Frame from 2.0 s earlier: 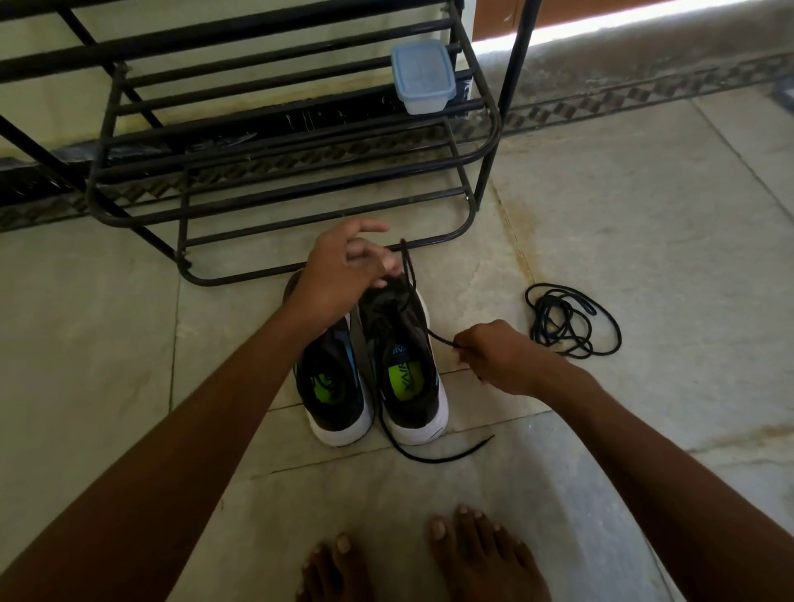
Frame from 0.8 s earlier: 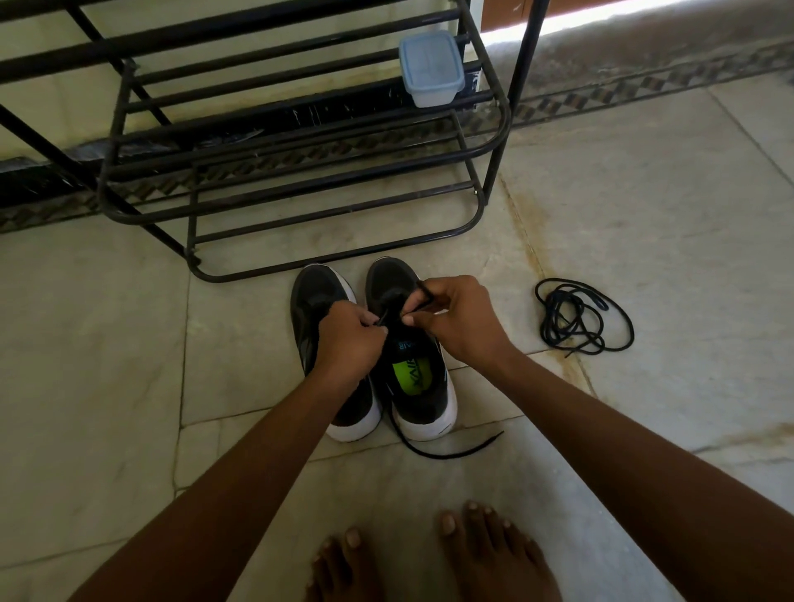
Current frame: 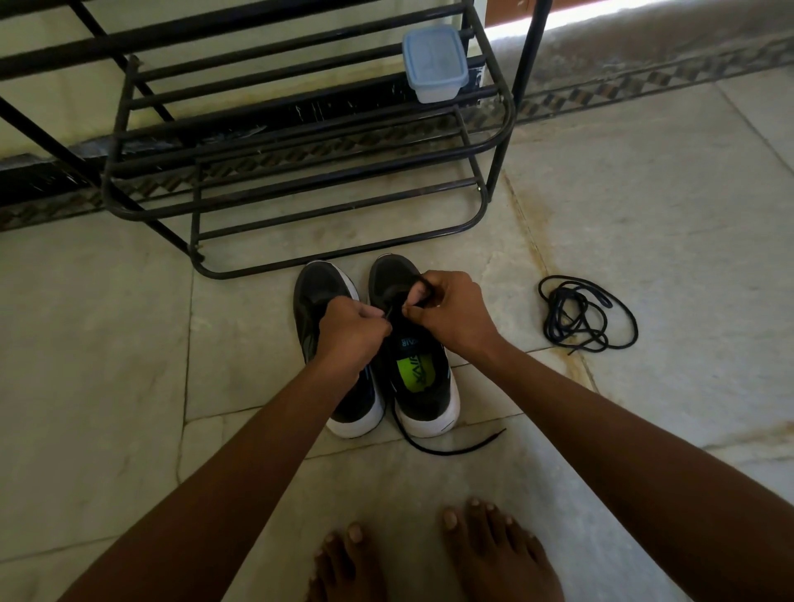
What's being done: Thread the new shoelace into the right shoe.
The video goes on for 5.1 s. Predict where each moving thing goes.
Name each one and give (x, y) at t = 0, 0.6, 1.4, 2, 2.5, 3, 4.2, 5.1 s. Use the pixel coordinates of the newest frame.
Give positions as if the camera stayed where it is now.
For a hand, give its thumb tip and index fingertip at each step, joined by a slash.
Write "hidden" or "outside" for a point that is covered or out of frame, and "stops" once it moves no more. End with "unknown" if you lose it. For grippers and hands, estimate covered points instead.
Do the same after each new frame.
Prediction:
black shoelace: (409, 302) (401, 305) (404, 302) (399, 307) (397, 311) (402, 306) (384, 327) (386, 322)
left hand: (388, 324)/(387, 314) (374, 326)/(382, 320) (369, 326)/(382, 313) (376, 328)/(386, 313) (368, 321)/(385, 313) (373, 313)/(382, 311) (368, 330)/(360, 356) (359, 327)/(361, 332)
right hand: (411, 309)/(412, 306) (401, 317)/(404, 313) (406, 309)/(408, 309) (400, 318)/(403, 315) (401, 314)/(402, 315) (411, 337)/(412, 307) (428, 346)/(426, 320) (426, 344)/(428, 319)

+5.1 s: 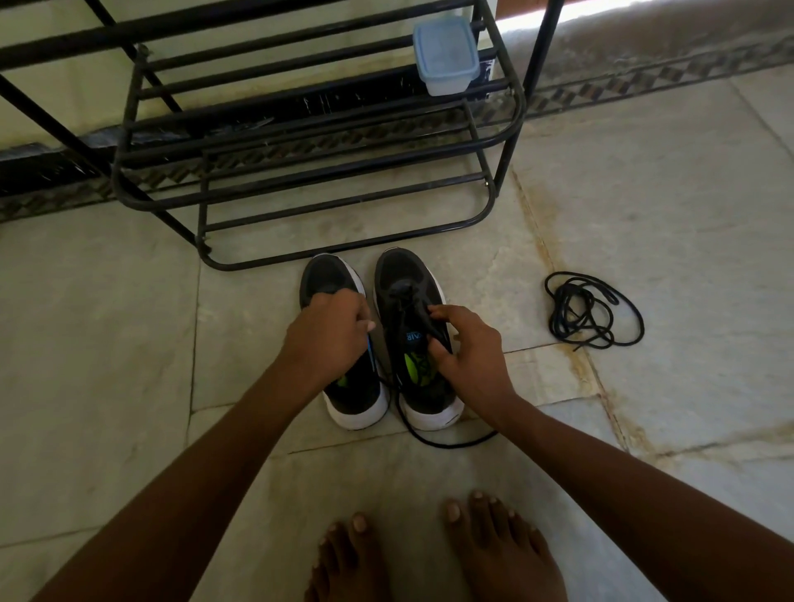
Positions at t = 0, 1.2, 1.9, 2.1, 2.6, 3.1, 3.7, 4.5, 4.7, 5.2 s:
black shoelace: (392, 315) (376, 270) (420, 238) (414, 241) (407, 276) (416, 281) (425, 284) (423, 289) (423, 289) (439, 286)
left hand: (366, 320)/(368, 324) (337, 213)/(355, 212) (317, 266)/(331, 269) (327, 279)/(337, 281) (399, 294)/(398, 293) (408, 298)/(405, 291) (417, 296)/(417, 293) (419, 302)/(419, 297) (417, 299)/(415, 293) (416, 313)/(404, 299)
right hand: (432, 338)/(434, 314) (426, 337)/(432, 315) (448, 223)/(457, 222) (443, 241)/(447, 236) (418, 341)/(423, 317) (434, 310)/(427, 307) (435, 313)/(428, 308) (432, 307)/(428, 306) (440, 306)/(427, 304) (470, 264)/(464, 263)

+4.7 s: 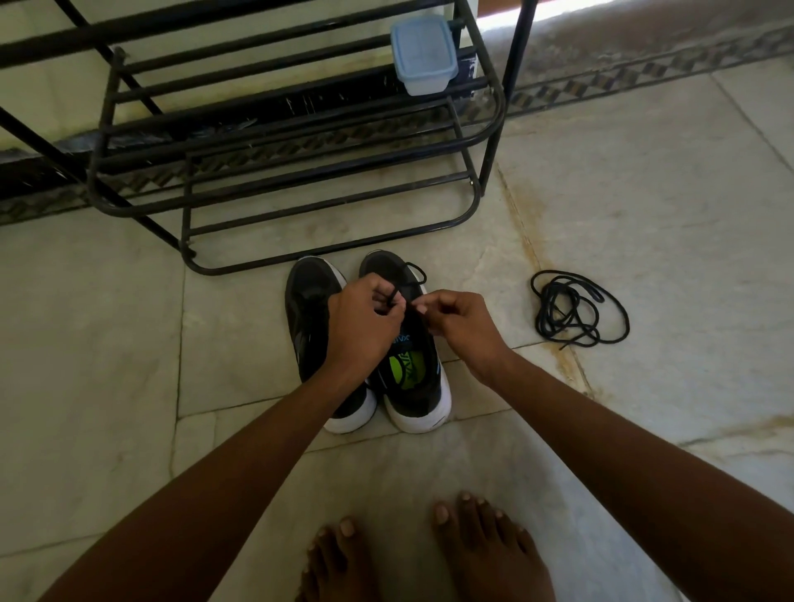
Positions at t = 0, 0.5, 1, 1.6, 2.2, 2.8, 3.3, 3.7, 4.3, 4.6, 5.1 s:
black shoelace: (407, 290) (422, 287) (421, 294) (427, 311) (422, 307) (429, 325) (383, 293) (420, 276) (417, 283) (366, 284) (392, 307)
left hand: (401, 300)/(399, 295) (400, 315)/(387, 301) (397, 313)/(372, 291) (395, 308)/(381, 287) (399, 335)/(384, 296) (374, 311)/(369, 304) (358, 258)/(361, 253) (341, 304)/(350, 323) (335, 264)/(354, 274) (330, 273)/(332, 265) (392, 314)/(387, 316)
right hand: (425, 307)/(412, 306) (453, 265)/(447, 264) (431, 288)/(433, 293) (433, 312)/(434, 313) (430, 301)/(439, 309) (467, 356)/(464, 348) (408, 307)/(398, 293) (443, 273)/(436, 247) (430, 332)/(447, 311) (408, 337)/(427, 329) (422, 319)/(421, 320)

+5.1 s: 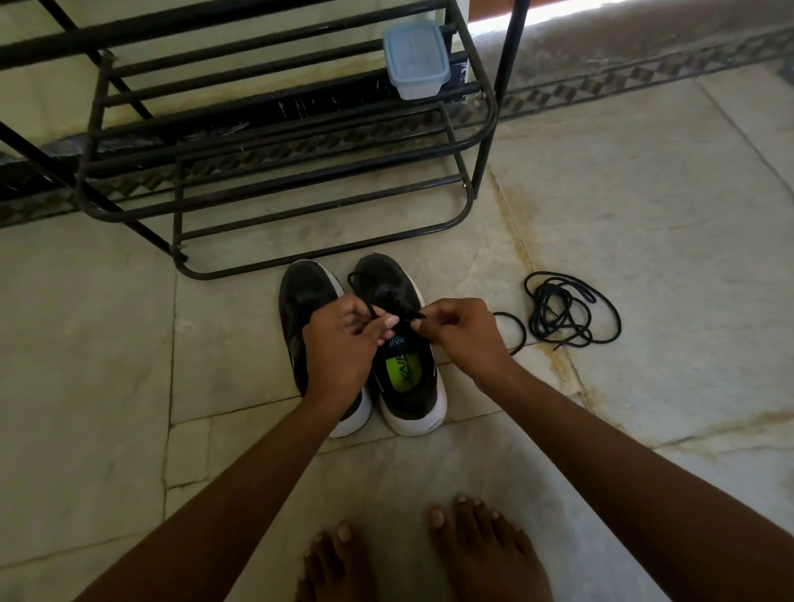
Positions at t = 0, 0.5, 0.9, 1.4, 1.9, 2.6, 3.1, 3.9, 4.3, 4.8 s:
black shoelace: (387, 310) (388, 310) (385, 310) (393, 312) (404, 311) (435, 318) (446, 311) (438, 345) (441, 342) (427, 321)
left hand: (387, 317)/(382, 319) (390, 316)/(391, 304) (387, 315)/(392, 318) (400, 312)/(401, 316) (404, 315)/(404, 313) (387, 328)/(377, 323) (386, 327)/(380, 327) (429, 357)/(431, 337) (448, 411)/(457, 403) (409, 345)/(411, 348)
right hand: (417, 322)/(416, 323) (421, 325)/(416, 321) (424, 324)/(416, 321) (423, 326)/(416, 325) (428, 311)/(417, 319) (450, 276)/(442, 275) (494, 241)/(488, 275) (457, 358)/(453, 367) (451, 328)/(447, 318) (440, 325)/(443, 334)

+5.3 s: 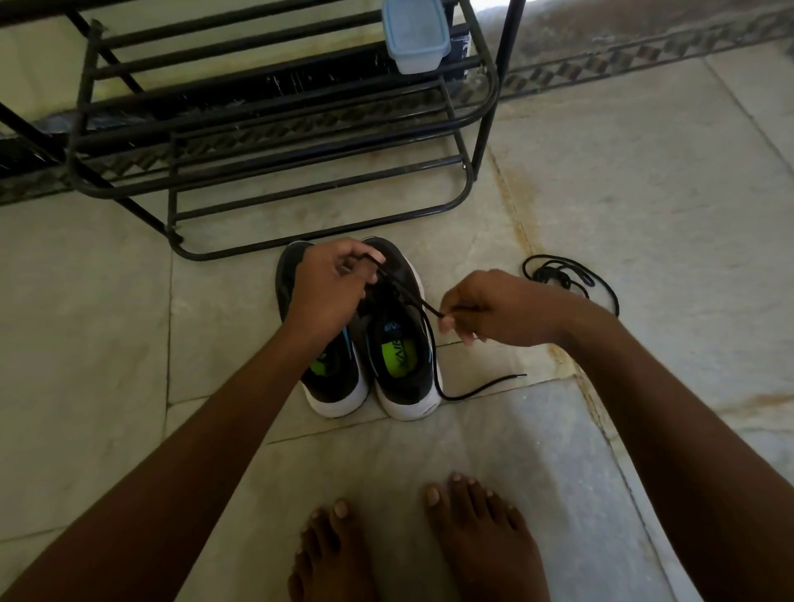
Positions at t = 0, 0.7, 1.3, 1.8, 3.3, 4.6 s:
black shoelace: (416, 302) (403, 288) (406, 291) (402, 286) (404, 293) (389, 303)
left hand: (367, 259)/(381, 257) (374, 317)/(371, 310) (361, 319)/(363, 311) (356, 325)/(359, 304) (356, 325)/(360, 303) (347, 309)/(363, 300)
right hand: (453, 318)/(448, 334) (413, 262)/(411, 269) (405, 303)/(409, 286) (392, 298)/(401, 291) (390, 299)/(409, 291) (386, 311)/(401, 301)

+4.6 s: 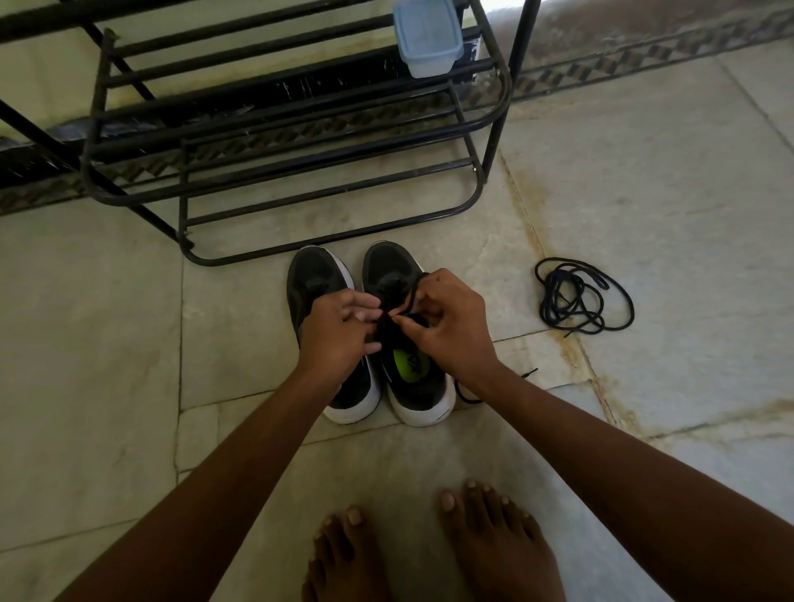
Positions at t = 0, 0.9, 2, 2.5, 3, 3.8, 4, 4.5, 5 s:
black shoelace: (402, 308) (385, 310) (367, 312) (380, 307) (379, 303) (389, 306) (402, 311) (433, 307) (433, 295)
left hand: (359, 314)/(376, 305) (365, 305)/(378, 306) (344, 267)/(351, 298) (369, 281)/(374, 290) (345, 285)/(352, 275) (324, 318)/(335, 315) (341, 400)/(358, 409) (384, 350)/(385, 348) (386, 257)/(390, 254)
right hand: (399, 316)/(414, 306) (406, 330)/(413, 305) (421, 331)/(427, 316) (417, 328)/(425, 317) (412, 291)/(412, 277) (444, 308)/(430, 289) (445, 331)/(433, 315) (456, 310)/(449, 308) (463, 312)/(448, 314)

